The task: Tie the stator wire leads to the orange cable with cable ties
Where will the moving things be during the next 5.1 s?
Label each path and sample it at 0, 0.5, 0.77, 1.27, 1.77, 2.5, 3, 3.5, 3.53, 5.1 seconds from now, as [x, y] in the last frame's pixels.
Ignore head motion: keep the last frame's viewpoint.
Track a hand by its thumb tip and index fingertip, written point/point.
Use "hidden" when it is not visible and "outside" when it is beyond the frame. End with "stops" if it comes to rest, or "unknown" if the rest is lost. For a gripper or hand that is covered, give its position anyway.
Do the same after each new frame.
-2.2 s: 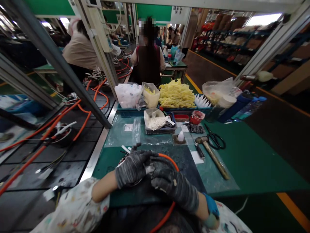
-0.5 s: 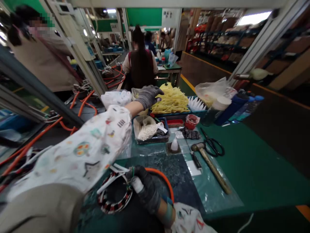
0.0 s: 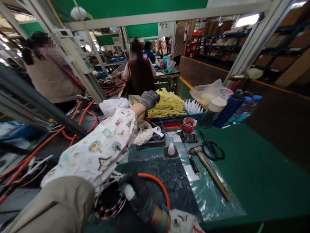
wound stator with orange cable: [110, 201] [114, 198] [115, 198] [111, 198] [114, 207] [123, 212] [119, 212] [130, 201] [130, 201] [120, 188]
yellow insulation piece: [158, 97] [107, 164] [123, 201] hidden hidden hidden hidden hidden hidden hidden
left hand: [159, 102]/[158, 101] [98, 180]/[106, 161] [117, 221]/[121, 203] outside/[113, 225] [113, 218]/[114, 179] outside/[119, 195] outside/[113, 197] [129, 218]/[124, 188] [129, 218]/[124, 188] [112, 208]/[127, 199]

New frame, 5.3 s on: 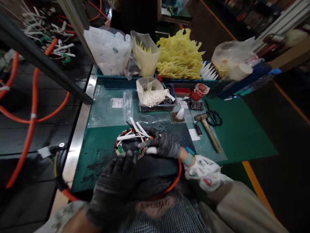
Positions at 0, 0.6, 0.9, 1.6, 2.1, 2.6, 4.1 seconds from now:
white cable tie: hidden [162, 101] [165, 135] [137, 145] [142, 161] [140, 161] [148, 154]
left hand: [127, 169]/[137, 159] [137, 159]/[137, 154] [140, 155]/[138, 154] [141, 158]/[141, 152] [142, 157]/[143, 149] [142, 155]/[141, 151] [121, 157]/[133, 157]
right hand: [146, 146]/[142, 144] [163, 99]/[165, 98] [180, 114]/[182, 117] [145, 157]/[141, 149] [138, 150]/[133, 151] [141, 153]/[138, 153] [141, 138]/[137, 126]

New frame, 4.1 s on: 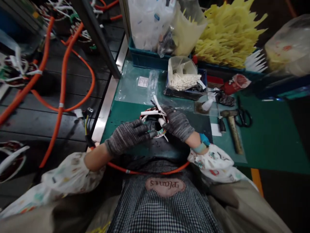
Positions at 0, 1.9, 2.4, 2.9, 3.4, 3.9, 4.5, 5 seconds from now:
wound stator with orange cable: [155, 124] [153, 126] [153, 126] [153, 127] [152, 127] [153, 127] [152, 125] [148, 123]
white cable tie: [165, 137] [161, 150] [159, 151] [155, 143] [155, 143] [154, 139] [155, 144] [146, 135]
left hand: [141, 133]/[151, 135] [153, 141]/[150, 137] [153, 139]/[151, 135] [153, 141]/[152, 133] [151, 140]/[151, 134] [153, 140]/[151, 133] [151, 140]/[151, 134] [145, 133]/[152, 134]
right hand: [160, 120]/[158, 108] [179, 163]/[166, 164] [175, 169]/[161, 164] [155, 147]/[155, 140] [153, 131]/[150, 130] [155, 142]/[151, 143] [156, 138]/[152, 138] [148, 131]/[142, 133]

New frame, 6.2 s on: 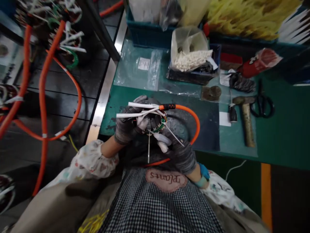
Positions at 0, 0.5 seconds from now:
white cable tie: [149, 148] [155, 152]
left hand: [147, 118]/[147, 101] [142, 129]/[147, 110]

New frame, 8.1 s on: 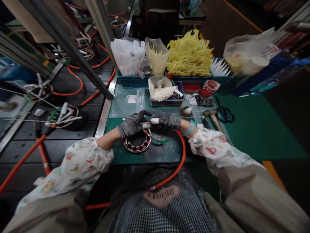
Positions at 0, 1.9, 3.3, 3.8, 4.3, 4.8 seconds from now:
yellow insulation piece: hidden hidden [197, 63] [188, 44] [143, 142] hidden
left hand: [150, 125]/[151, 116] [137, 133]/[142, 125] [195, 61]/[190, 66] [183, 50]/[181, 49] [130, 154]/[143, 147] [142, 155]/[146, 147]

